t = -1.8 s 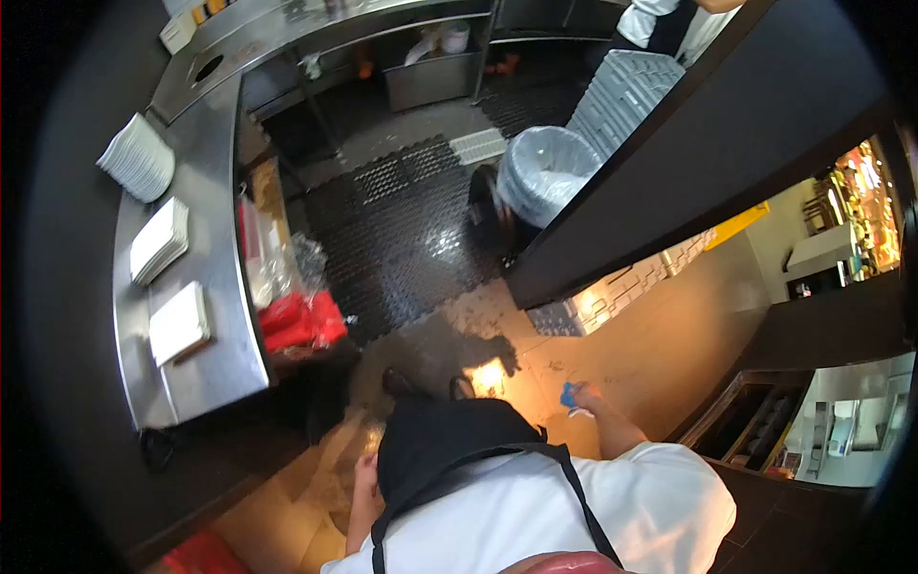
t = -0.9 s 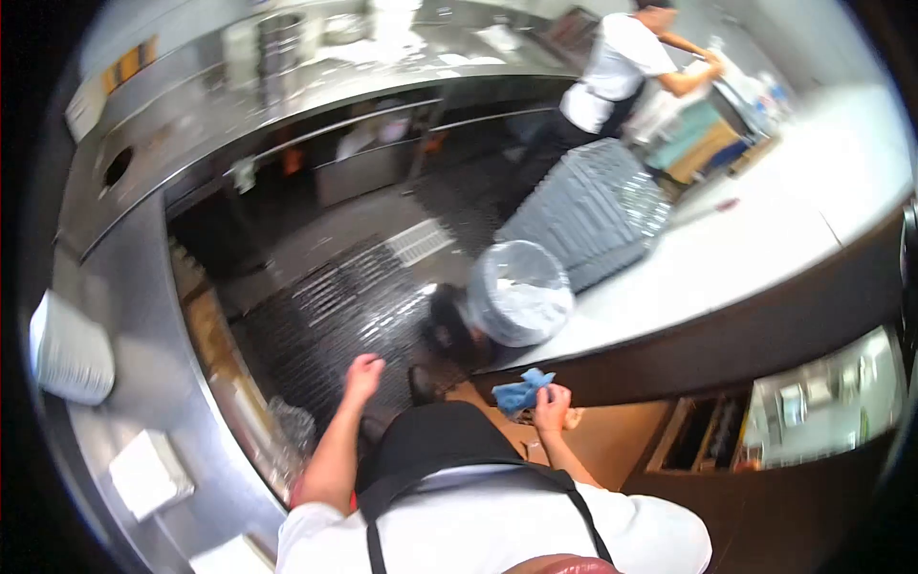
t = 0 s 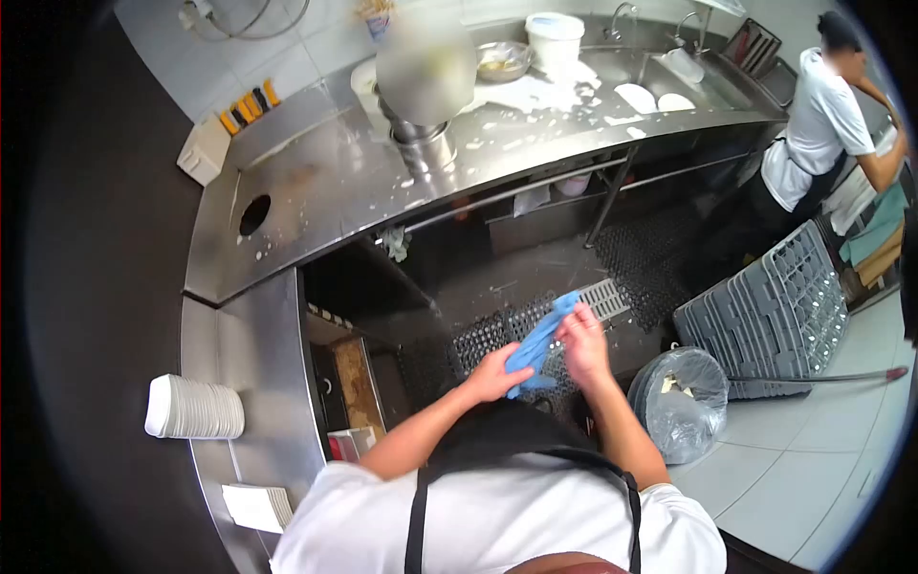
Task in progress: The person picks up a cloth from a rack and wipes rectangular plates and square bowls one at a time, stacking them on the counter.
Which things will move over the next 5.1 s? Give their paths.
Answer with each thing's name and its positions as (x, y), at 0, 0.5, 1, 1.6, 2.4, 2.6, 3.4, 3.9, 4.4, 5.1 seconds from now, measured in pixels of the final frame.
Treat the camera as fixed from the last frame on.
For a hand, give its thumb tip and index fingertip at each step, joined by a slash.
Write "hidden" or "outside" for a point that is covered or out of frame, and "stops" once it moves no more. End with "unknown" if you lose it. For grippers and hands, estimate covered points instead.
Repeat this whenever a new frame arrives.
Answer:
blue rubber glove: (538, 344) (440, 230) (420, 251) (415, 239) stops
left hand: (533, 372)/(532, 354) (442, 226)/(430, 213) (421, 231)/(415, 227) (444, 314)/(446, 309) (438, 238)/(436, 251) (435, 237)/(431, 248) (448, 256)/(442, 263) (509, 308)/(507, 304) (472, 314)/(470, 314) (577, 252)/(575, 251)
right hand: (564, 316)/(563, 309) (620, 382)/(620, 384) (539, 454)/(537, 457) (550, 436)/(553, 442) (519, 432)/(516, 441) (521, 433)/(518, 442) (546, 425)/(540, 429) (583, 505)/(566, 491) (626, 465)/(605, 458) (601, 436)/(584, 435)

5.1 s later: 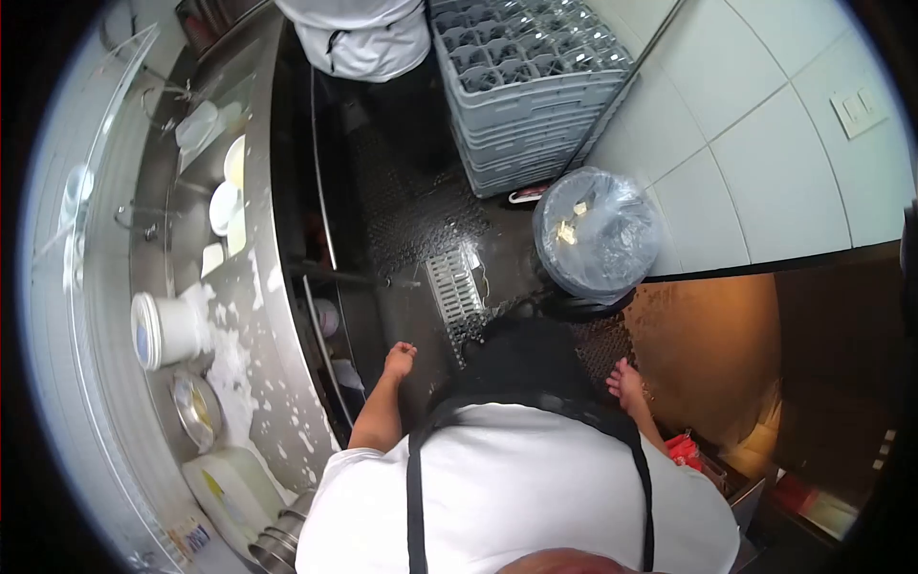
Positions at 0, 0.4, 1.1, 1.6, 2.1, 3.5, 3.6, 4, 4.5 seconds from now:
mint green cloth: outside outside outside outside outside (584, 397) (578, 379) (581, 375) (582, 410)
left hand: (415, 351)/(413, 352) (444, 251)/(438, 248) outside outside outside (571, 419)/(571, 384) (553, 411)/(556, 387) (568, 390)/(576, 356) (569, 457)/(562, 434)
right hand: (623, 357)/(614, 364) (605, 347)/(598, 352) (580, 340)/(569, 344) (611, 297)/(598, 306) (616, 307)/(602, 315) (642, 293)/(596, 301) (621, 281)/(582, 297) (641, 316)/(610, 305) (598, 400)/(573, 391)

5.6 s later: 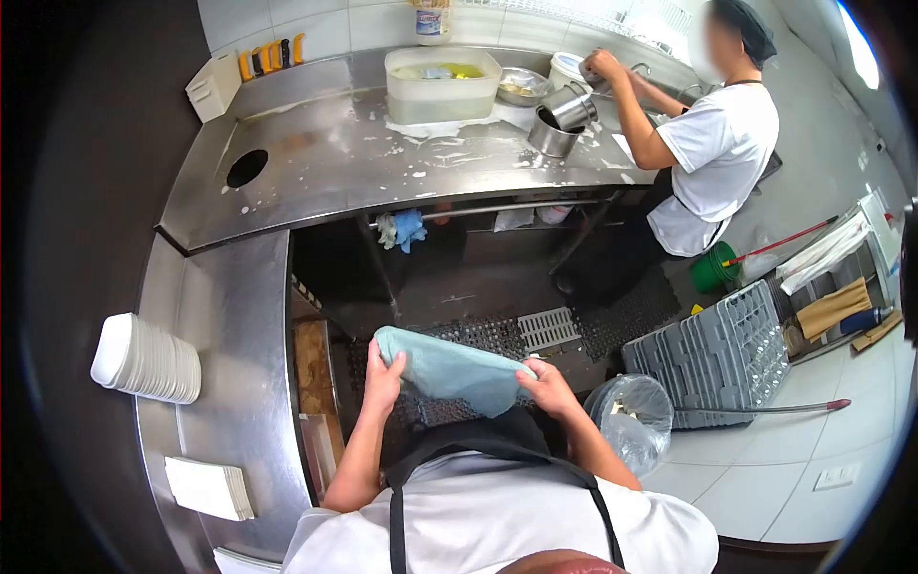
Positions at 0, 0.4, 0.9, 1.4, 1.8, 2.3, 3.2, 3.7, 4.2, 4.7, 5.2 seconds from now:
mint green cloth: (456, 372) (450, 375) (483, 359) (514, 364) (538, 358) (515, 375) (450, 370) (477, 317) (511, 317) (652, 332) (785, 366)
left hand: (402, 352)/(390, 335) (414, 374)/(397, 372) (432, 341)/(454, 339) (497, 343)/(513, 345) (518, 337)/(539, 340) (507, 340)/(534, 340) (415, 368)/(434, 353) (427, 371)/(423, 366) (447, 323)/(443, 312) (665, 307)/(662, 311) (768, 338)/(780, 325)
right hand: (513, 374)/(513, 378) (488, 354)/(482, 353) (506, 346)/(487, 336) (547, 361)/(532, 356) (619, 334)/(606, 325) (548, 330)/(521, 331) (451, 330)/(434, 344) (511, 272)/(484, 282) (529, 293)/(527, 295) (697, 320)/(694, 330) (801, 351)/(802, 364)

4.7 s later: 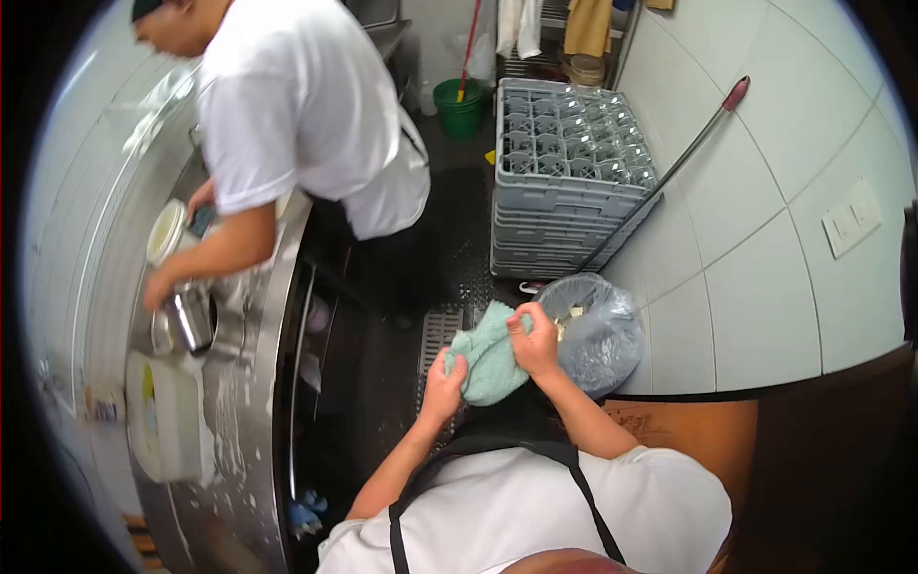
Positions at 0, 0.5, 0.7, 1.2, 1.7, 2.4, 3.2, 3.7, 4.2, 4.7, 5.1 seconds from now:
mint green cloth: (489, 356) (665, 210) (658, 191) outside outside outside stops
tan cloth: (588, 27) (588, 27) (588, 27) (588, 27) (588, 27) (588, 27) (597, 0) (607, 6) (619, 98) (646, 166) (633, 254)
left hand: (464, 356)/(468, 347) (603, 204)/(596, 160) (646, 216)/(648, 163) outside outside outside outside outside (636, 53)/(645, 57) (658, 94)/(685, 117) (662, 124)/(696, 158)
right hand: (506, 316)/(518, 316) (681, 201)/(695, 202) (633, 105)/(654, 119) (641, 100)/(673, 109) (647, 145)/(649, 162) (640, 159)/(634, 180) (621, 178)/(617, 187) (623, 196)/(612, 216) (646, 204)/(644, 215) (694, 201)/(695, 197) (677, 332)/(677, 312)

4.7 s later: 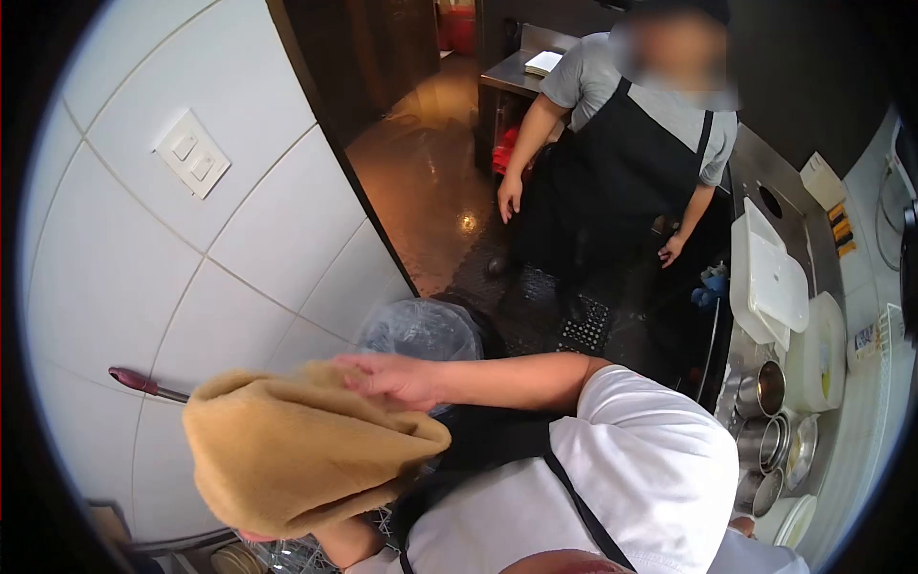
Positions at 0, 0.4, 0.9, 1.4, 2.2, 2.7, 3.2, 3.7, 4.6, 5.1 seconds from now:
tan cloth: (301, 448) (372, 384) (462, 287) (521, 203) (572, 178) (578, 162) (565, 155) (581, 109) (542, 75) (611, 70)
left hand: (243, 499)/(229, 450) (290, 473)/(281, 407) (435, 273)/(423, 231) (533, 143)/(517, 125) (547, 169)/(540, 170) (569, 160)/(561, 161) (546, 137)/(526, 132) (549, 78)/(561, 82) (552, 76)/(527, 59) (601, 83)/(595, 65)
right hand: (343, 372)/(310, 376) (446, 283)/(422, 300) (539, 223)/(506, 239) (578, 196)/(570, 188) (592, 133)/(583, 144) (603, 123)/(593, 132) (604, 113)/(595, 115) (607, 58)/(597, 62) (537, 59)/(534, 55) (606, 48)/(606, 42)

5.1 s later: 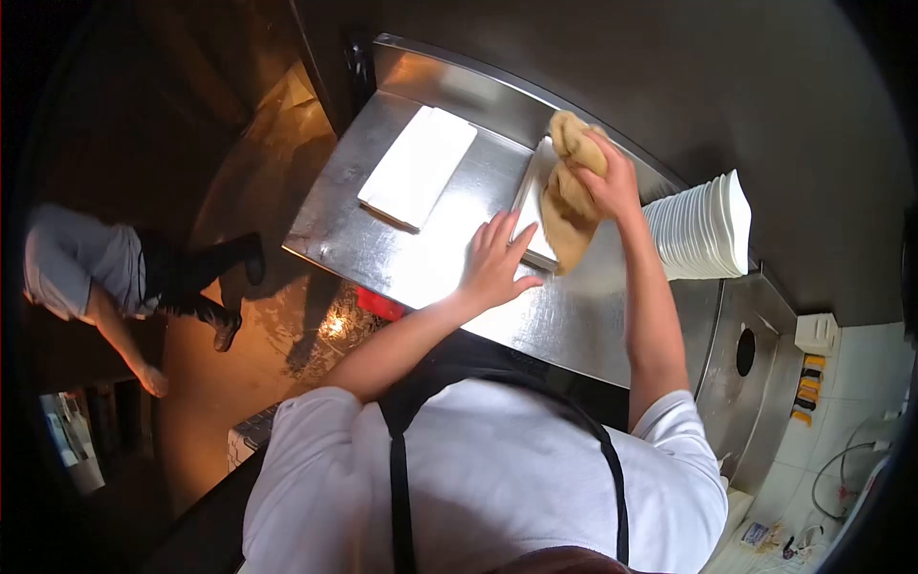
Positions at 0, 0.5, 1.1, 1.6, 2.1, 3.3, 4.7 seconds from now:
tan cloth: (572, 189) (551, 229) (584, 280) (573, 253) (594, 243) (620, 263) (568, 155)
white rectangular plate: (538, 201) (538, 201) (538, 201) (570, 191) (583, 126) (415, 157) (426, 159)
left hand: (537, 281)/(533, 225) (535, 253)/(520, 206) (524, 230)/(516, 196) (559, 189)/(545, 175) (576, 199)/(587, 214) (402, 127)/(386, 135) (538, 261)/(515, 205)
right hand: (573, 172)/(578, 139) (546, 226)/(548, 196) (619, 250)/(624, 233) (584, 224)/(609, 209) (613, 193)/(633, 150) (670, 275)/(665, 247) (551, 174)/(570, 147)

